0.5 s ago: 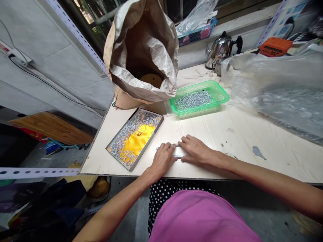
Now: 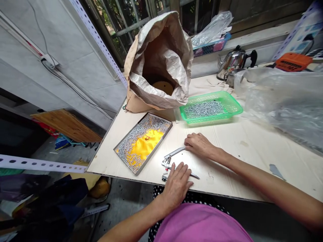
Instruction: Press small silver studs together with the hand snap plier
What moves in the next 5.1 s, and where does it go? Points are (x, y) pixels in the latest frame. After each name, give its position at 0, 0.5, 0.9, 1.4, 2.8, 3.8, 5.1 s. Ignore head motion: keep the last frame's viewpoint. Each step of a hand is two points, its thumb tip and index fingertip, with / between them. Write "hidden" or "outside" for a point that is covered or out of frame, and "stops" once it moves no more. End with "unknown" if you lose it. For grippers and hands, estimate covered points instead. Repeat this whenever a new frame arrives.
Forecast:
left hand: (191, 183)/(193, 172) (179, 182)/(183, 178) (162, 171)/(162, 173) (161, 162)/(162, 166) (169, 168)/(167, 170) (171, 171)/(166, 176) (169, 173)/(165, 179)
right hand: (185, 147)/(186, 146) (158, 130)/(158, 131) (157, 129)/(157, 131) (190, 144)/(187, 143) (176, 173)/(167, 162) (190, 171)/(188, 172) (188, 173)/(180, 155)

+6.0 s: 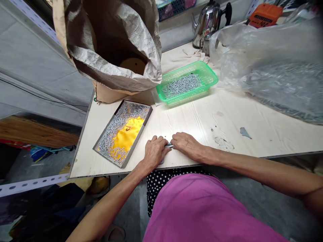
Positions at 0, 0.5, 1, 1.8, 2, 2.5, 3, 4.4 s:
silver hand snap plier: (168, 146) (156, 152) (157, 155) (150, 157) (154, 156) (156, 152) (158, 151) (158, 153)
left hand: (170, 148)/(166, 145) (184, 169)/(180, 153) (187, 201)/(187, 190) (119, 131)/(122, 133) (117, 132)/(121, 133) (144, 154)/(145, 154) (155, 158)/(151, 163) (153, 160)/(151, 166)
right hand: (173, 144)/(175, 147) (171, 131)/(172, 132) (149, 163)/(152, 162) (161, 114)/(159, 113) (165, 157)/(164, 157) (171, 152)/(173, 154) (172, 150)/(174, 151) (172, 152)/(160, 138)

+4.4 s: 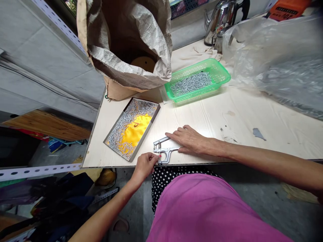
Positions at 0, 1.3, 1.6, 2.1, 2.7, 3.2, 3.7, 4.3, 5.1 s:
silver hand snap plier: (166, 149) (165, 144) (162, 147) (164, 141) (161, 147) (167, 143) (168, 144) stops
left hand: (160, 156)/(158, 162) (179, 155)/(179, 145) (194, 169)/(190, 151) (152, 160)/(157, 156) (127, 125)/(130, 127) (139, 126)/(140, 130) (164, 149)/(162, 153) (164, 151)/(162, 156) (166, 156)/(164, 160)
right hand: (179, 149)/(167, 135) (181, 139)/(182, 135) (176, 127)/(176, 126) (150, 155)/(153, 156) (172, 110)/(170, 107) (186, 146)/(183, 149) stops

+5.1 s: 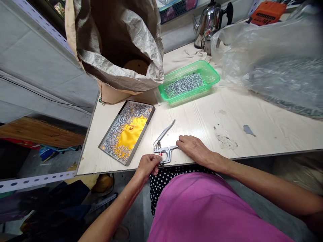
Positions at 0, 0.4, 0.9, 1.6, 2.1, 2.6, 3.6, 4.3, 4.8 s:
silver hand snap plier: (166, 147) (165, 148) (166, 148) (173, 142) (173, 142) (162, 149) stops
left hand: (162, 157)/(161, 162) (165, 157)/(161, 163) (163, 157)/(161, 164) (177, 147)/(173, 136) (177, 147)/(174, 136) (195, 166)/(189, 150) (130, 123)/(131, 125) (132, 124)/(135, 125) (160, 154)/(157, 158)
right hand: (182, 145)/(181, 149) (179, 150)/(167, 130) (179, 149)/(176, 137) (180, 145)/(180, 138) (180, 148)/(179, 136) (169, 131)/(168, 129) (165, 81)/(163, 75) (172, 152)/(173, 154) (176, 151)/(174, 154)

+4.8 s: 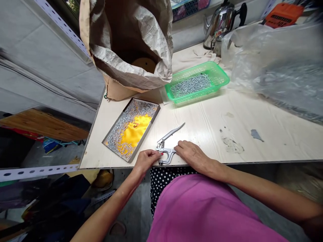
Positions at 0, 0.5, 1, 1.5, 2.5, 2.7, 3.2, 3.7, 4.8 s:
silver hand snap plier: (167, 149) (168, 149) (168, 149) (168, 149) (176, 143) (165, 145) (166, 149) (159, 153) (168, 148)
left hand: (164, 153)/(161, 157) (165, 157)/(162, 160) (168, 158)/(162, 163) (163, 154)/(161, 156) (178, 147)/(176, 137) (184, 155)/(184, 143) (203, 184)/(201, 171) (122, 132)/(124, 132) (162, 151)/(158, 153)
right hand: (180, 151)/(178, 154) (181, 151)/(179, 155) (180, 156)/(171, 133) (178, 151)/(170, 136) (183, 146)/(181, 137) (182, 136)/(182, 134) (163, 154)/(165, 155) (162, 133)/(157, 134) (187, 148)/(184, 152)

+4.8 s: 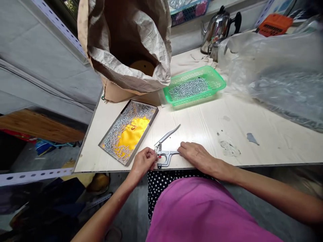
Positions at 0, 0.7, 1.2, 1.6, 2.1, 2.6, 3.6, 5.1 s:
silver hand snap plier: (166, 151) (166, 152) (166, 152) (165, 152) (174, 148) (175, 144) (164, 151) (165, 151)
left hand: (160, 155)/(156, 157) (164, 159)/(158, 163) (165, 161)/(158, 165) (161, 161)/(158, 167) (178, 155)/(177, 138) (178, 145)/(174, 142) (197, 200)/(197, 189) (159, 155)/(158, 158)
right hand: (185, 152)/(182, 156) (187, 153)/(183, 158) (180, 159)/(170, 134) (178, 155)/(169, 138) (185, 155)/(177, 138) (182, 141)/(183, 143) (159, 162)/(163, 161) (181, 152)/(181, 156)

